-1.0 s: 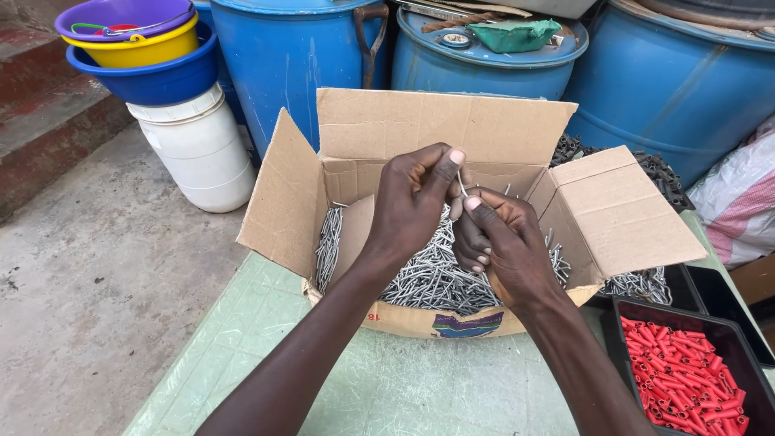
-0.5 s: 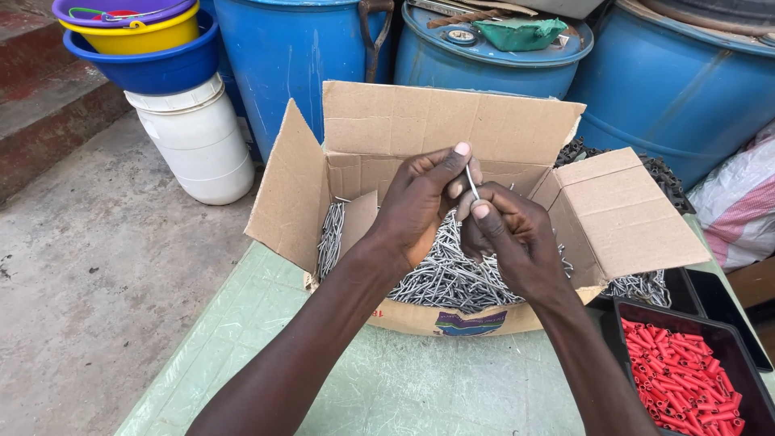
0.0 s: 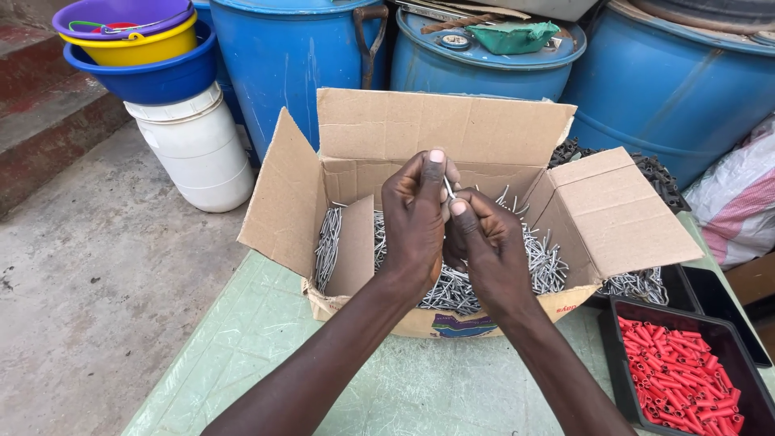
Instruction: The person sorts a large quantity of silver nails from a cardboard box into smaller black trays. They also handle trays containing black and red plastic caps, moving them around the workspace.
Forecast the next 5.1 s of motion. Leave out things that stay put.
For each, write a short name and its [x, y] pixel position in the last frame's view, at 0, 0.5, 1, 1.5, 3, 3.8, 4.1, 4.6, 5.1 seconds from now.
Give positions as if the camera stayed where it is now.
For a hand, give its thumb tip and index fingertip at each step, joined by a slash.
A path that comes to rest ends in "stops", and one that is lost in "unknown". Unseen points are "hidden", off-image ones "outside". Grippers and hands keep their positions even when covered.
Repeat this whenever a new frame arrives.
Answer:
bent silver nail: [448, 187] [474, 201] [457, 163] [477, 222] hidden hidden hidden hidden hidden
left hand: [439, 157]/[460, 181] [494, 175]/[485, 186] [463, 138]/[477, 150] [480, 196]/[484, 168] [443, 174]/[443, 135] [441, 175]/[449, 137] [437, 173]/[447, 134] [432, 169]/[446, 135] [426, 162]/[439, 126]
right hand: [454, 204]/[433, 219] [464, 203]/[445, 217] [506, 181]/[479, 184] [486, 201]/[474, 197] [512, 237]/[497, 218] [502, 224]/[490, 209] [507, 230]/[496, 213] [471, 225]/[467, 215] [450, 234]/[440, 219]

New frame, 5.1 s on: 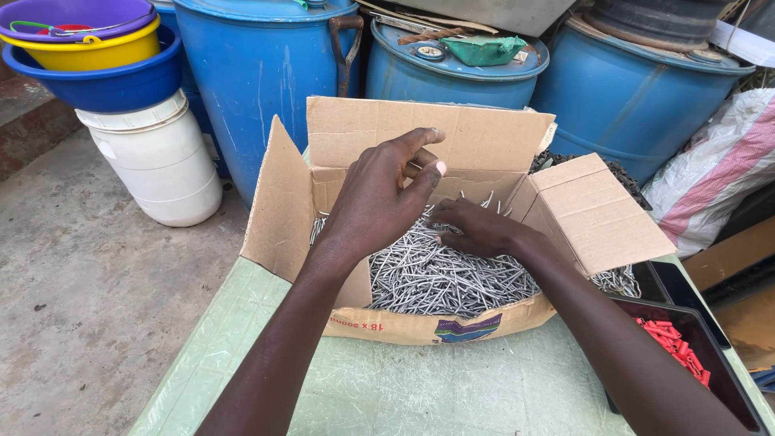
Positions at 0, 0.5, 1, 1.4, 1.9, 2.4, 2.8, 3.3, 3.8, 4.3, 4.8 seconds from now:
bent silver nail: hidden hidden hidden hidden hidden hidden hidden hidden hidden [451, 207] [489, 213]
left hand: [430, 169]/[439, 134] [432, 168]/[437, 128] [396, 146]/[403, 103] [404, 150]/[411, 106] [412, 158]/[418, 117] [419, 160]/[421, 117] [418, 161]/[423, 119] [415, 161]/[419, 119] [417, 163]/[419, 120] [451, 209]/[452, 196] [475, 216]/[465, 237]
right hand: [442, 239]/[430, 225] [409, 276]/[387, 251] [448, 260]/[444, 251] [434, 252]/[424, 233] [416, 271]/[403, 245] [432, 221]/[435, 208] [420, 297]/[395, 241] [442, 212]/[432, 201] [433, 240]/[412, 225] [474, 214]/[466, 211] [496, 217]/[494, 211]

